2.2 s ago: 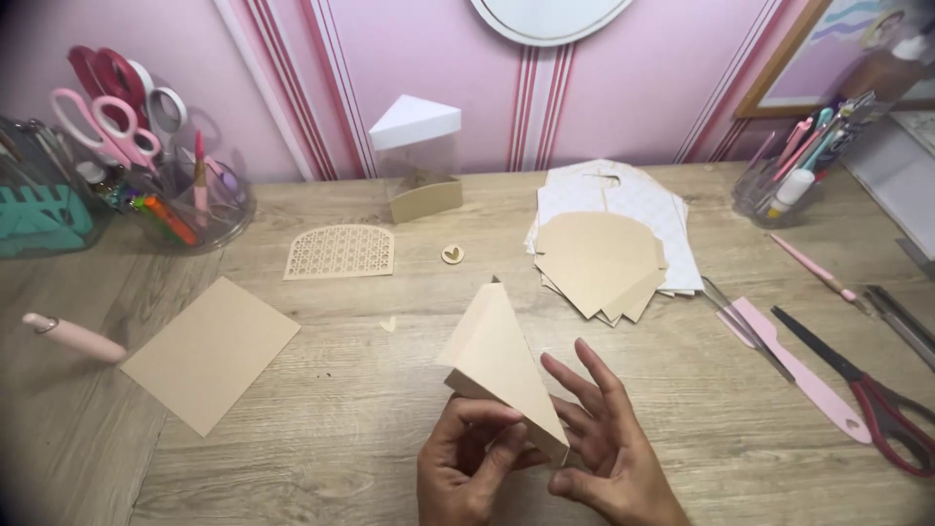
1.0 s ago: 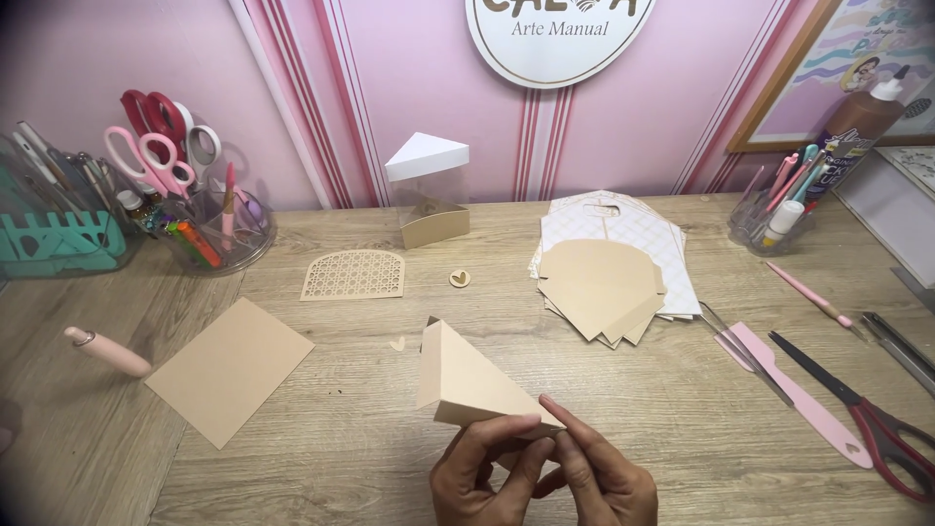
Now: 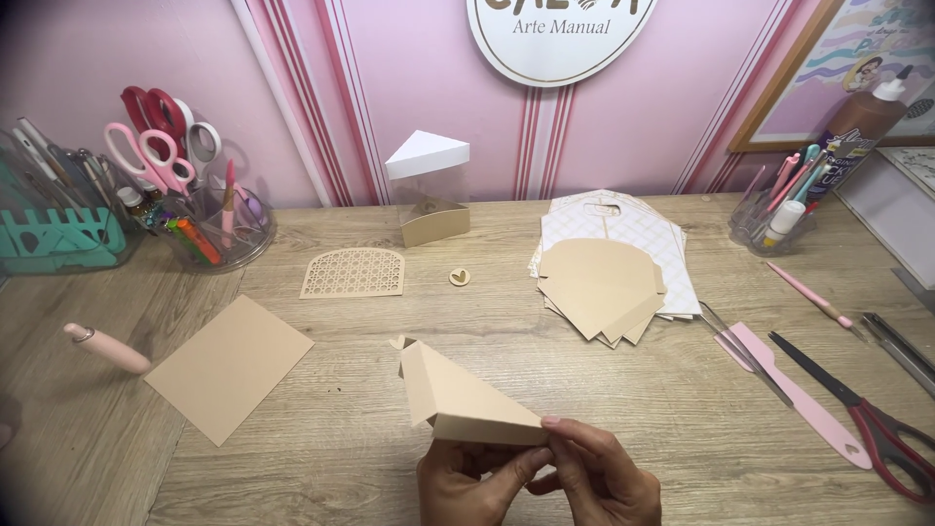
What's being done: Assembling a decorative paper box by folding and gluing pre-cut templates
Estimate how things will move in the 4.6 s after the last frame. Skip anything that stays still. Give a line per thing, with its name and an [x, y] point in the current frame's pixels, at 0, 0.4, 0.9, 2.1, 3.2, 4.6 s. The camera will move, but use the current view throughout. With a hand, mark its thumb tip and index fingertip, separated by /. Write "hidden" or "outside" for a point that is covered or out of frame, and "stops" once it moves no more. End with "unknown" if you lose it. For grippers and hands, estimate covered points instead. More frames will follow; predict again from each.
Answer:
tan triangular cardstock box with arched lattice panel: [467, 402] [476, 391] [530, 399] [514, 427] [520, 416] [510, 405]
left hand: [550, 452]/[524, 429] [547, 446]/[525, 417] [497, 461]/[510, 453] [447, 455]/[455, 428] [447, 438]/[447, 454] [440, 470]/[455, 450]
right hand: [555, 445]/[546, 427] [555, 444]/[551, 428] [630, 373]/[588, 340] [474, 487]/[472, 466] [472, 470]/[466, 453] [463, 464]/[460, 457]

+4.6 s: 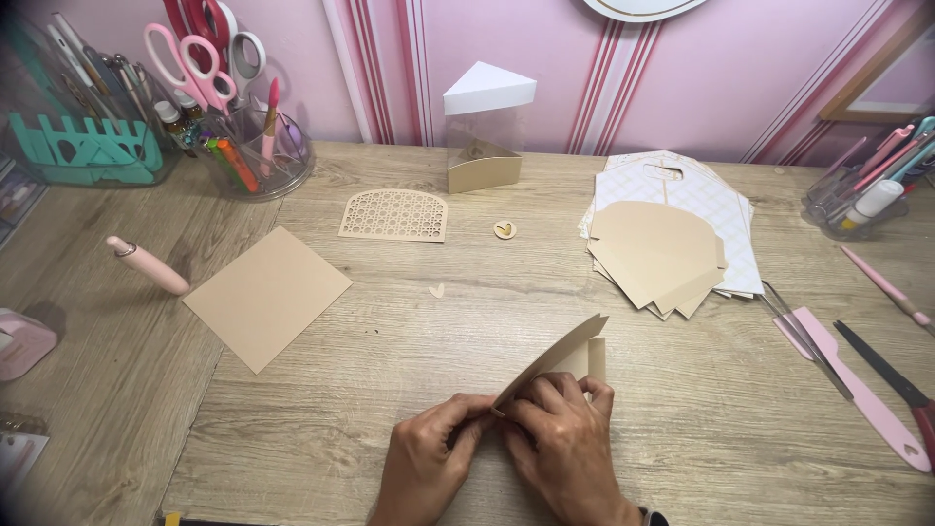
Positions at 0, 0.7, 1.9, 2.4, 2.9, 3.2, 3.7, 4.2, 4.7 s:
tan triangular cardstock box with arched lattice panel: [560, 365] [571, 367] [569, 363] [569, 370] [544, 384] [544, 378] [536, 376] [533, 360] [535, 357]
left hand: [482, 420]/[500, 403] [501, 413]/[513, 384] [497, 413]/[512, 383] [499, 405]/[509, 376] [602, 443]/[611, 406] [591, 438]/[606, 414] [600, 430]/[584, 425] [586, 425]/[580, 412] [583, 419]/[584, 409]
right hand: [504, 417]/[502, 411] [505, 430]/[516, 409] [509, 420]/[512, 417] [509, 425]/[522, 409] [651, 381]/[624, 349] [636, 391]/[604, 349] [609, 393]/[610, 371] [608, 395]/[596, 359] [615, 397]/[597, 360]

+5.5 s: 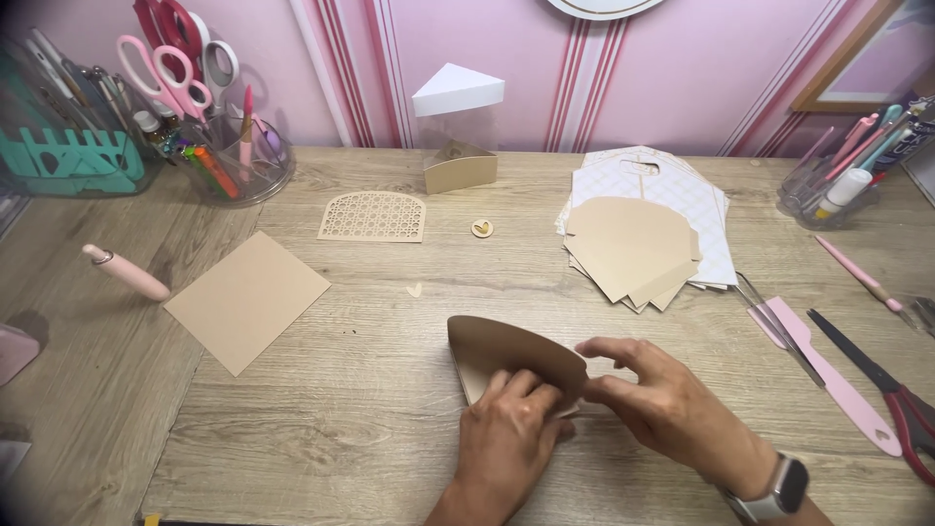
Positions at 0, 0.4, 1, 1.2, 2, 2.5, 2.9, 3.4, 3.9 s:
left hand: [571, 423]/[561, 397] [567, 426]/[563, 402] [543, 405]/[556, 394] [537, 407]/[554, 396] [545, 408]/[538, 406] [551, 408]/[538, 409] [505, 414]/[511, 404] [469, 405]/[490, 395] [548, 418]/[538, 398]
right hand: [600, 388]/[585, 388] [602, 394]/[586, 389] [581, 380]/[564, 373] [578, 384]/[570, 375] [570, 384]/[572, 394] [562, 379]/[568, 392] [569, 382]/[573, 395] [575, 402]/[556, 372] [587, 397]/[563, 333]

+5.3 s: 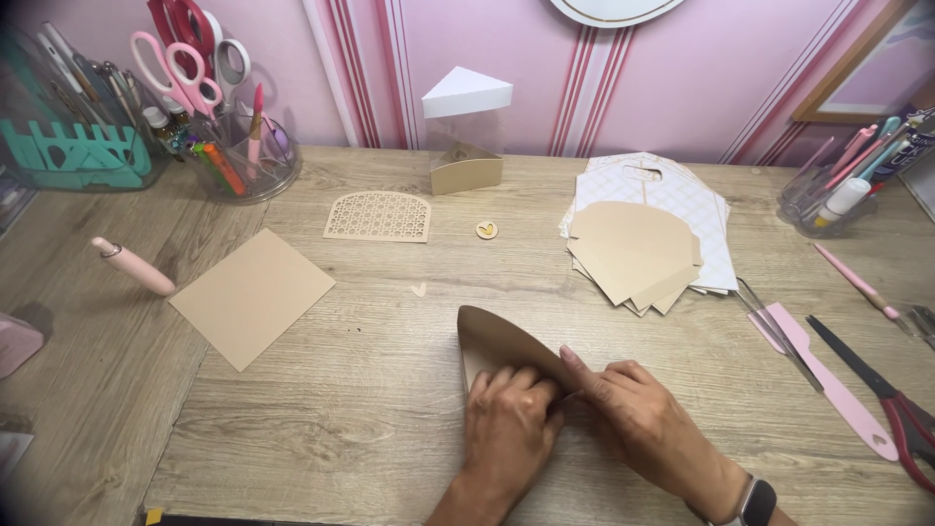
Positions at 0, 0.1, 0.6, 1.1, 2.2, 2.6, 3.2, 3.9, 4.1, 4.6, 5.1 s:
tan triangular cardstock box with arched lattice panel: [507, 352] [498, 357] [523, 371] [527, 373] [532, 388] [532, 395] [516, 391] [529, 367] [554, 378] [560, 401] [559, 406]
left hand: [564, 408]/[553, 404] [564, 403]/[551, 401] [565, 415]/[560, 399] [559, 402]/[559, 389] [549, 480]/[547, 433] [546, 493]/[552, 437] [535, 486]/[545, 443] [549, 417]/[542, 436] [558, 422]/[553, 437] [533, 333]/[543, 298] [541, 330]/[562, 307]
right hand: [587, 398]/[570, 353] [575, 419]/[579, 343] [567, 417]/[556, 363] [557, 420]/[558, 383] [603, 350]/[562, 350] [582, 362]/[566, 367] [675, 468]/[570, 426] [625, 394]/[584, 320] [600, 391]/[567, 319] [582, 456]/[555, 342] [577, 470]/[561, 345]

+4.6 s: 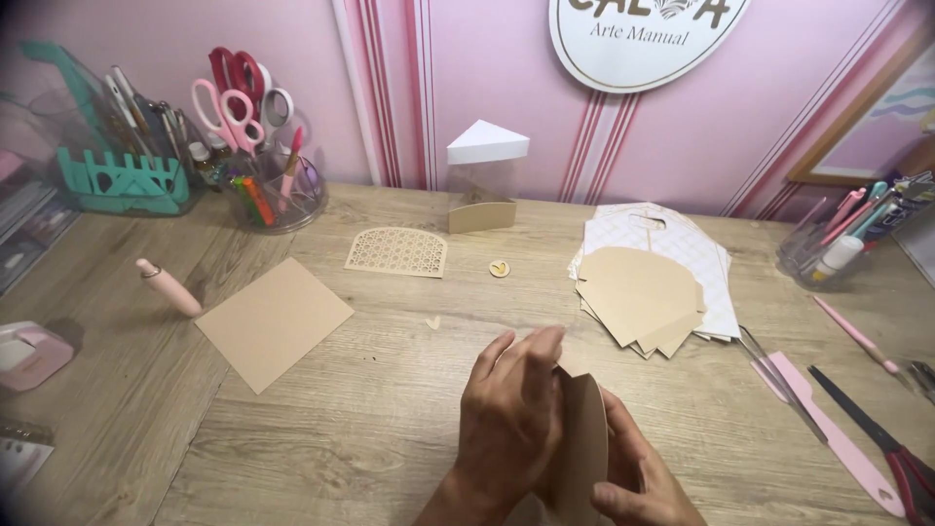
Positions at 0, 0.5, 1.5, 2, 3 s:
tan triangular cardstock box with arched lattice panel: [574, 435] [573, 441] [562, 354] [529, 338] [532, 331]
left hand: [549, 369]/[560, 336] [557, 366]/[578, 346] [559, 367]/[550, 318] [465, 373]/[488, 323] [470, 356]/[478, 299]
right hand: [596, 489]/[569, 379] [591, 504]/[574, 383] [590, 356]/[582, 304] [596, 368]/[597, 325] [588, 344]/[585, 332]

